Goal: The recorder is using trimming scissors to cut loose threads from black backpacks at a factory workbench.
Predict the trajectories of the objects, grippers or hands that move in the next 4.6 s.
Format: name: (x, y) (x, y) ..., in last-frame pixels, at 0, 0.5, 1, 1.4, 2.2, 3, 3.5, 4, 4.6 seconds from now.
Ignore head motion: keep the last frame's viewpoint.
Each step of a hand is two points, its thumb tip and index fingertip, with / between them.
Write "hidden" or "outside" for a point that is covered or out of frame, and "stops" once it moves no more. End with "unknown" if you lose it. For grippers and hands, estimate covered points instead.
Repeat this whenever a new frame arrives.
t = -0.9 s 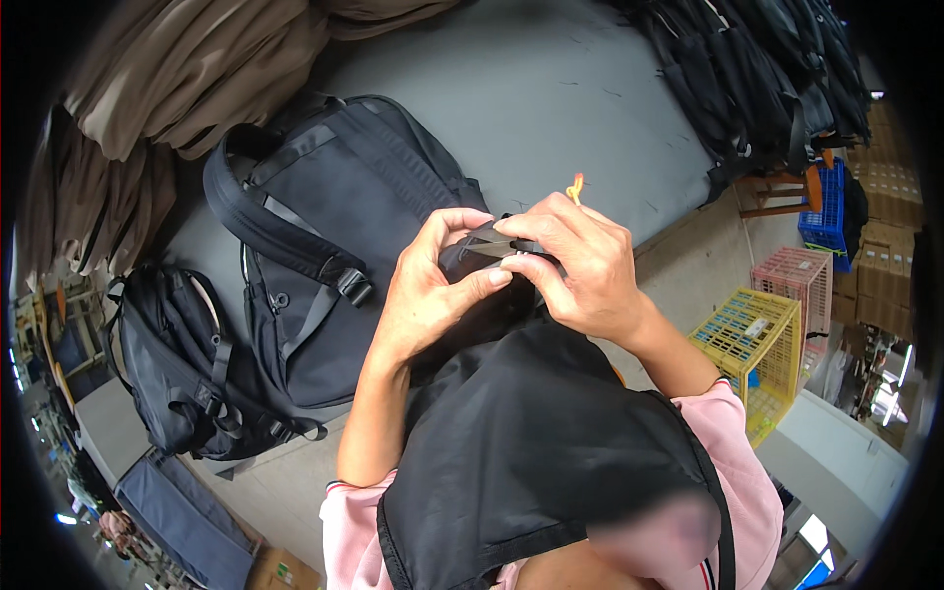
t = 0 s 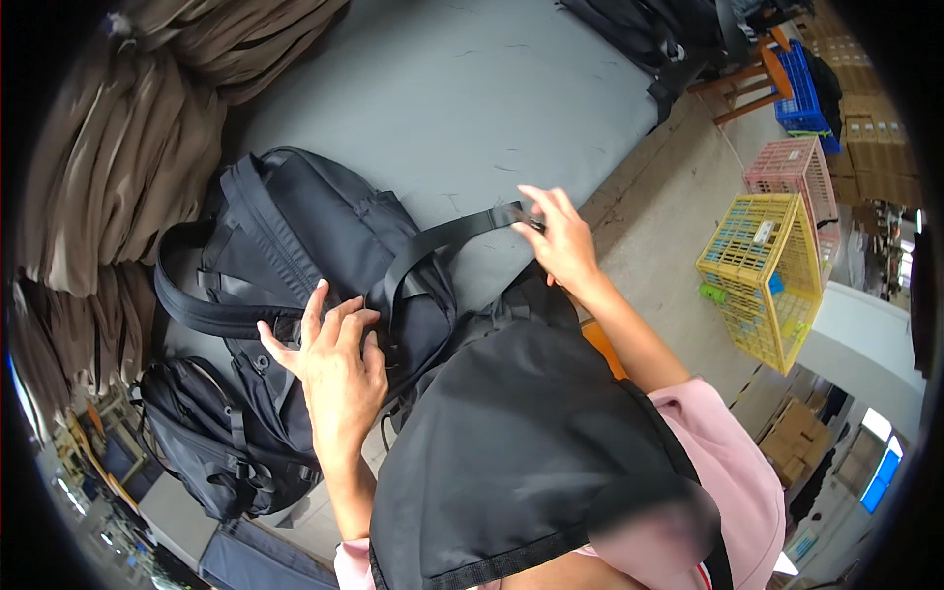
thread trimming scissors: (537, 226) (514, 206) (567, 128) (554, 118) (568, 110) (556, 85) (551, 113) (562, 108) (384, 236)
black backpack: (317, 288) (301, 279) (310, 256) (297, 256) (303, 245) (310, 237) (311, 241) (302, 264) (307, 285)
left hand: (364, 340)/(371, 317) (467, 221)/(445, 194) (515, 175)/(512, 174) (508, 138)/(502, 135) (515, 140)/(515, 140) (510, 121)/(507, 113) (501, 121)/(506, 123) (517, 133)/(511, 130) (230, 284)/(183, 310)
right hand: (524, 222)/(530, 199) (499, 214)/(511, 195) (532, 136)/(543, 121) (554, 129)/(556, 104) (560, 122)/(557, 99) (522, 89)/(521, 85) (554, 122)/(546, 97) (560, 116)/(553, 95) (388, 256)/(393, 247)

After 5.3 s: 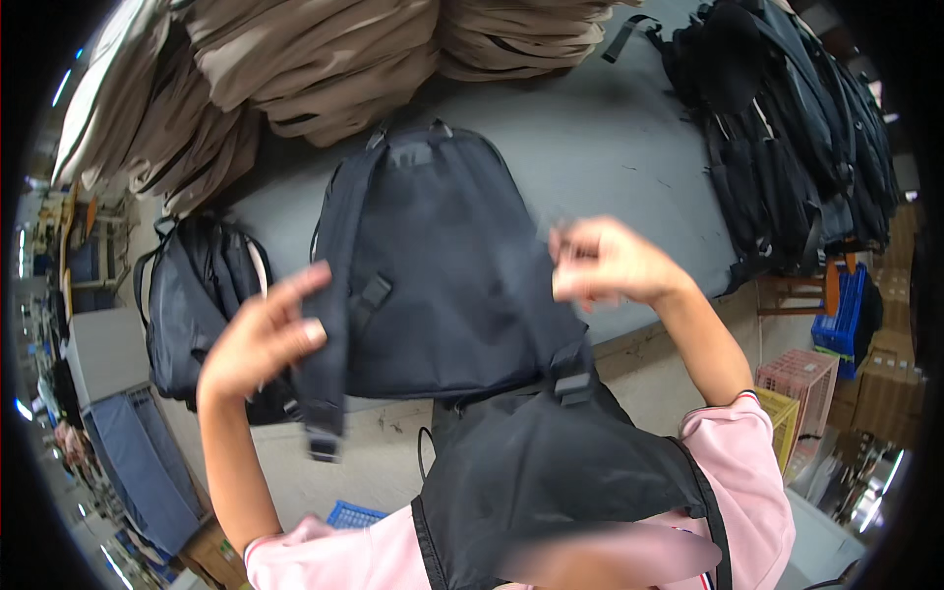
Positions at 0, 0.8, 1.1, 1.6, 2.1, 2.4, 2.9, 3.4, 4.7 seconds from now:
thread trimming scissors: (562, 240) (552, 201) (716, 166) hidden (859, 249) (859, 289) (780, 263) (589, 273) hidden
black backpack: (431, 265) (418, 238) (460, 47) (869, 136) (818, 154) (812, 139) stops
black backpack: (199, 302) hidden hidden hidden hidden hidden (195, 316) (196, 327) (458, 222)
left hand: (311, 318)/(307, 259) (316, 252)/(280, 209) (317, 159)/(231, 114) (843, 62)/(792, 23) (800, 115)/(755, 62) (771, 119)/(735, 70) (259, 294)/(203, 280) (275, 350)/(264, 353) (492, 325)/(504, 285)
right hand: (558, 255)/(565, 254) (521, 213)/(544, 210) (683, 127)/(723, 150) unknown

